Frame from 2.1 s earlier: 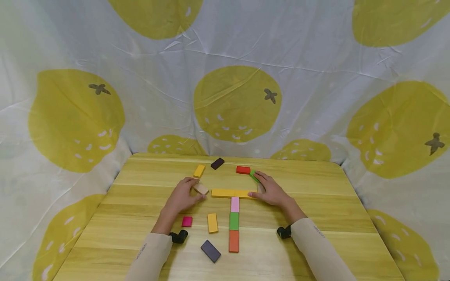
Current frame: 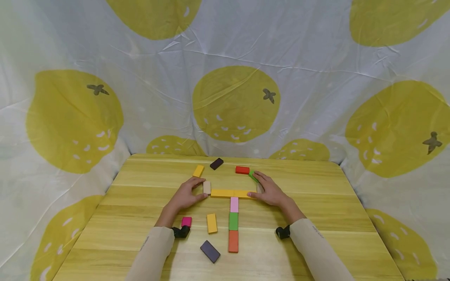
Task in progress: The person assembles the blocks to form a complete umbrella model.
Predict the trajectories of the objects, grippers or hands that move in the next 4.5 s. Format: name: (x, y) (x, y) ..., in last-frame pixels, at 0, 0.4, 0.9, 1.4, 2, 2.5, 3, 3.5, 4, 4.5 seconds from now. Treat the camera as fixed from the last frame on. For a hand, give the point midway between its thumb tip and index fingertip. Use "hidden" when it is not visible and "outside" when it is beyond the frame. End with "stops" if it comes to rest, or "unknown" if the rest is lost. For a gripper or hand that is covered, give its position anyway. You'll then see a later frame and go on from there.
yellow block: (198, 171) (198, 171) (198, 171) (198, 171) (198, 171) (204, 171) (212, 172) stops
left hand: (202, 188) (202, 188) (201, 185) (192, 171) (194, 173) (199, 173) (208, 174) stops

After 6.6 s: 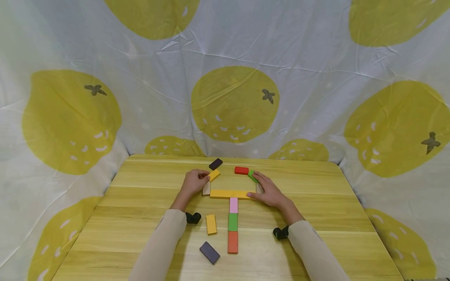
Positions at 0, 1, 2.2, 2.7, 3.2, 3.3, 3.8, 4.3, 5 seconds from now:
black block: (216, 164) (215, 165) (225, 165) (227, 168) stops
left hand: (205, 176) (211, 168) (223, 176) (225, 179) (224, 180) (223, 180) (223, 181) (223, 178) (225, 184)

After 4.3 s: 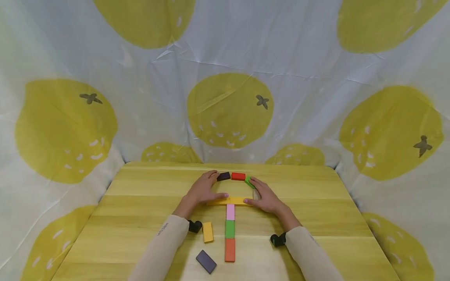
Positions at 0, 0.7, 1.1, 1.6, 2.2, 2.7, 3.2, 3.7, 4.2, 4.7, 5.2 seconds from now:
right hand: (243, 189) (243, 190) (243, 190) (240, 184) (234, 183) (238, 181) (244, 185) stops

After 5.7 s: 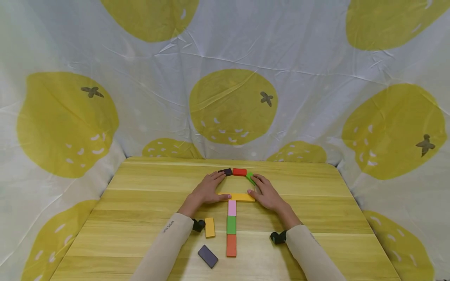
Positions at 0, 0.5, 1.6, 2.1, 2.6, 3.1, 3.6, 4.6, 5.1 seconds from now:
right hand: (246, 184) (245, 184) (240, 208) (229, 222) stops

